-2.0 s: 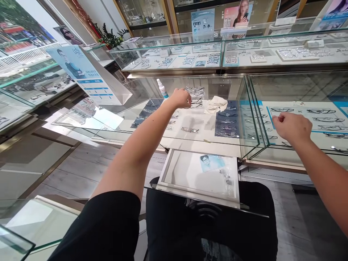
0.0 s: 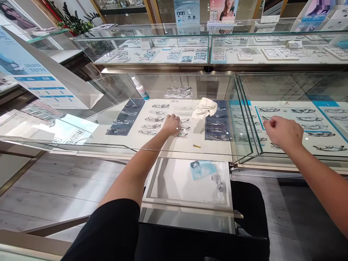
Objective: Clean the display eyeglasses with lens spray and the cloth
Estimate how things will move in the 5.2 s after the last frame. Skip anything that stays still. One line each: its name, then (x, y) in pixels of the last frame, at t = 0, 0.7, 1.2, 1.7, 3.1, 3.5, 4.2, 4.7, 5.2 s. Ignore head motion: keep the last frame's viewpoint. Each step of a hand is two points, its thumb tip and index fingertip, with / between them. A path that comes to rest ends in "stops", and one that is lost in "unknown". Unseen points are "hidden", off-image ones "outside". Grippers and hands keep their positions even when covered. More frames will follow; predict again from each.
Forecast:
left hand: (180, 126)/(180, 126) (179, 125)/(180, 124) (178, 135)/(176, 135) (176, 135)/(177, 136) (179, 135)/(180, 131) (172, 176)/(181, 177) (104, 117)/(110, 115) (103, 115)/(104, 115) (103, 118)/(105, 115)
right hand: (266, 122)/(271, 130) (268, 122)/(270, 130) (268, 122)/(269, 129) (267, 122)/(269, 129) (267, 121)/(269, 129) (267, 122)/(269, 130) (265, 114)/(269, 120) (181, 96)/(183, 93) (179, 97)/(177, 94)

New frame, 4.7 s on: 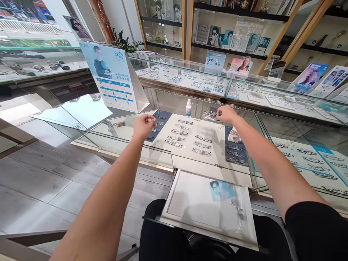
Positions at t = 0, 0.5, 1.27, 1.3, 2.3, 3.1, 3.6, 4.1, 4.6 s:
bunch of two thin-framed eyeglasses: (212, 115) (210, 115) (201, 195) (201, 192) (204, 130) stops
left hand: (156, 120)/(155, 120) (154, 122)/(155, 120) (158, 119)/(158, 117) (158, 119)/(157, 116) (160, 119)/(148, 115) (160, 118)/(147, 115) (160, 118)/(147, 114) (160, 118)/(147, 114) (161, 119)/(150, 113)
right hand: (217, 118)/(219, 116) (215, 119)/(215, 116) (209, 201)/(210, 199) (209, 197)/(210, 195) (206, 133)/(206, 133) (203, 133)/(204, 133) stops

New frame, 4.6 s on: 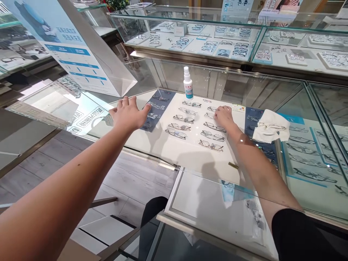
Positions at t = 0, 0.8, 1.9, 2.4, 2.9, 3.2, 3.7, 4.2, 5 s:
left hand: (151, 104)/(137, 95) (149, 102)/(138, 97) (147, 113)/(132, 105) (148, 114)/(131, 106) (149, 114)/(133, 106) (149, 114)/(132, 106) (148, 118)/(133, 109) (149, 126)/(134, 113) (131, 136)/(124, 127)
right hand: (216, 116)/(215, 117) (222, 257)/(226, 245) (276, 189)/(296, 153) (282, 189)/(299, 155) (287, 187)/(300, 157) (287, 190)/(297, 157) (294, 200)/(297, 163) (297, 205)/(300, 171) (293, 203)/(293, 173)

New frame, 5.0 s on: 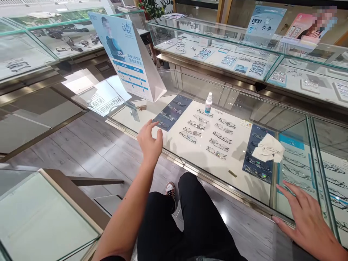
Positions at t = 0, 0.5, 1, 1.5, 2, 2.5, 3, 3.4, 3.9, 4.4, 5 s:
empty white glass-fronted drawer: hidden (161, 151) (154, 158) (146, 168) stops
cream cleaning cloth: (269, 149) (269, 149) (269, 149) (269, 149) (269, 149) (269, 149) (269, 149) (269, 149) (269, 149) (262, 141) (303, 125)
bunch of three dark-framed eyeglasses: (192, 131) (192, 131) (192, 131) (192, 131) (192, 131) (192, 131) (196, 130) (197, 131) (186, 140) (170, 165) (216, 183)
left hand: (158, 134)/(154, 126) (175, 158)/(177, 161) (162, 179)/(167, 180) (180, 208)/(175, 218) (176, 146)/(178, 141) (186, 138)/(189, 135) (189, 136)/(190, 132) (191, 135)/(191, 133) (181, 145)/(179, 143) (161, 171)/(160, 168) (196, 188)/(195, 182)
right hand: (275, 210)/(277, 186) (239, 194)/(240, 185) (239, 189)/(236, 180) (240, 191)/(236, 179) (240, 192)/(236, 180) (241, 197)/(236, 186) (240, 197)/(235, 188) (240, 198)/(236, 187) (239, 195)/(236, 182) (262, 142)/(259, 140) (304, 125)/(302, 126)

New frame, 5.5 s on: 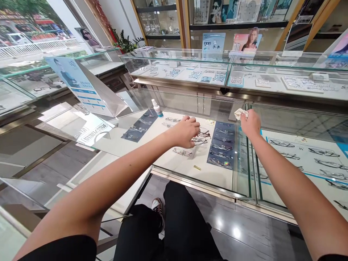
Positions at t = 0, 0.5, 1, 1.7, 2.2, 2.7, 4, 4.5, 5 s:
cream cleaning cloth: (241, 114) (241, 114) (240, 115) (239, 115) (240, 116) (242, 116) (250, 119) (243, 119) (238, 116)
bunch of three dark-framed eyeglasses: (200, 138) (197, 143) (197, 143) (197, 143) (192, 141) stops
bunch of two metal-framed eyeglasses: (171, 122) (171, 122) (171, 122) (171, 122) (171, 122) (171, 122) hidden (163, 131) (134, 165)
left hand: (193, 143)/(193, 138) (190, 148)/(192, 141) (187, 150)/(196, 137) (188, 146)/(186, 148) (190, 156)/(186, 158) (148, 173)/(135, 182) unknown
right hand: (242, 113)/(243, 115) (242, 111)/(243, 115) (241, 112)/(242, 116) (241, 114)/(243, 116) (241, 115)/(242, 117) (243, 117)/(245, 118) (248, 120)/(253, 121) (244, 118)/(247, 121) (241, 116)/(242, 118)

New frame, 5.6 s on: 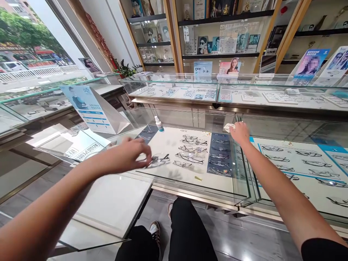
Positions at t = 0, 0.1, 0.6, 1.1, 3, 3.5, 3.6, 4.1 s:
cream cleaning cloth: (229, 128) (229, 127) (229, 127) (230, 126) hidden hidden hidden (238, 129)
bunch of two metal-framed eyeglasses: (158, 160) (175, 143) (201, 129) (200, 130) (197, 134) stops
left hand: (152, 163)/(147, 164) (169, 146)/(165, 147) (197, 130)/(197, 132) (197, 133)/(196, 135) (128, 155)/(132, 153) (133, 153)/(135, 153) (134, 153)/(135, 154) (132, 158)/(133, 159)

